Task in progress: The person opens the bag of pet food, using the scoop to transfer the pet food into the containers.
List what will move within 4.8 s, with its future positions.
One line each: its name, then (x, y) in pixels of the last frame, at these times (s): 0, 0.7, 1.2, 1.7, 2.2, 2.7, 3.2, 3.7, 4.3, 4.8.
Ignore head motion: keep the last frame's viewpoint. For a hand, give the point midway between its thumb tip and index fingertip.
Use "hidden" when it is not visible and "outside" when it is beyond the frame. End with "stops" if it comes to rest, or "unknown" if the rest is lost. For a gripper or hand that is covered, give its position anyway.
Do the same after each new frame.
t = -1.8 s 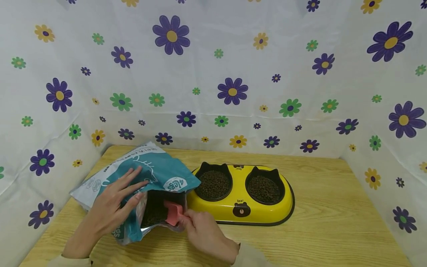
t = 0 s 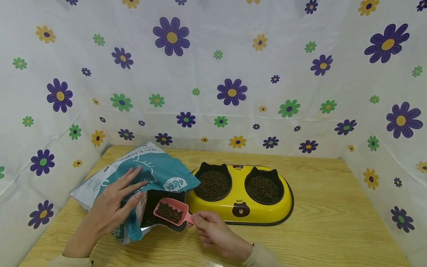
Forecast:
pink plastic scoop: (177, 214) (194, 218) (225, 206) (257, 193) (279, 186) (281, 188) (282, 185) (283, 182) (236, 205) (194, 221)
right hand: (185, 215) (203, 219) (230, 209) (256, 199) (276, 190) (275, 192) (277, 193) (278, 190) (242, 210) (203, 224)

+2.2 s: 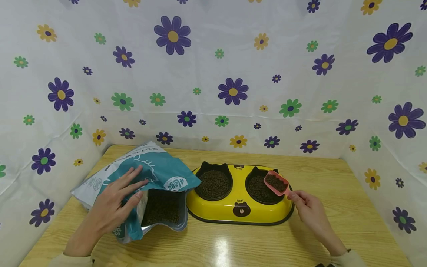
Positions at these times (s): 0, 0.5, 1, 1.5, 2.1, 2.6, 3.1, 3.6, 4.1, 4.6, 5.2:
pink plastic scoop: (280, 186) (282, 188) (283, 185) (284, 182) (237, 205) (195, 221) (181, 218) (176, 205) (175, 206) (175, 213) (171, 214)
right hand: (277, 190) (276, 192) (278, 193) (279, 190) (243, 210) (203, 223) (185, 224) (182, 214) (178, 215) stops

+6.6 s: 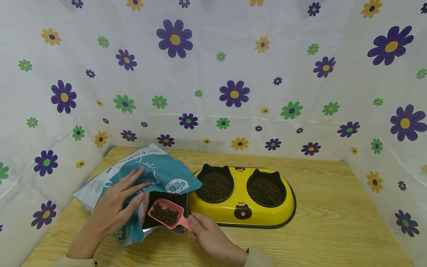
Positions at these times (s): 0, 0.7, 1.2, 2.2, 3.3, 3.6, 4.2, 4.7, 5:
pink plastic scoop: (173, 216) (188, 219) (215, 219) (264, 198) (283, 190) (280, 189) (284, 188) (293, 187) (300, 190)
right hand: (183, 217) (200, 220) (223, 220) (266, 204) (277, 196) (274, 199) (280, 197) (289, 194) (296, 198)

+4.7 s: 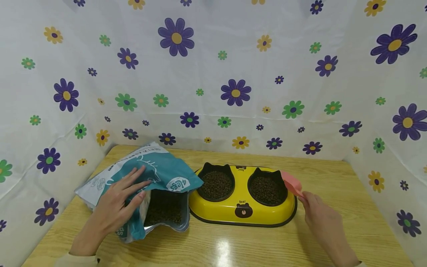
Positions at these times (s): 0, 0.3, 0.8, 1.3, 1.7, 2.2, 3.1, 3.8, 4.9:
pink plastic scoop: (294, 186) (301, 189) (314, 197) (312, 203) (312, 205) (310, 206) (308, 202) (311, 207) (311, 207)
right hand: (290, 193) (297, 197) (307, 200) (303, 208) (302, 214) (300, 217) (285, 205) (219, 192) (189, 183)

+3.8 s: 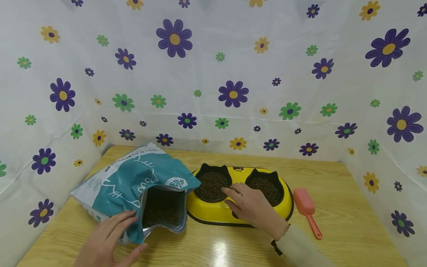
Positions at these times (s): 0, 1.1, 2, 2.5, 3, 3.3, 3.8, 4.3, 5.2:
teal and white pet food bag: (135, 191) (136, 190) (131, 185) (116, 176) stops
left hand: (142, 227) (137, 225) (104, 212) (57, 162) (75, 152) (77, 156) (79, 152) (102, 146) (92, 149)
right hand: (217, 193) (186, 183) (180, 162) (165, 134) (153, 130) (144, 137) (145, 137) (139, 139) (140, 136)

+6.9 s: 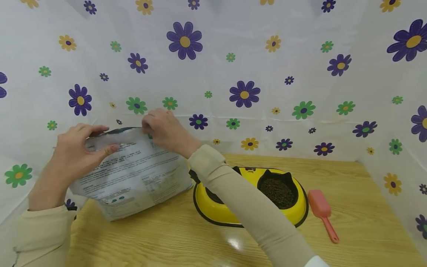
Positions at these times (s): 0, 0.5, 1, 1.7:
left hand: (113, 138) (118, 137) (123, 136) unknown
right hand: (142, 130) (135, 133) (134, 134) unknown

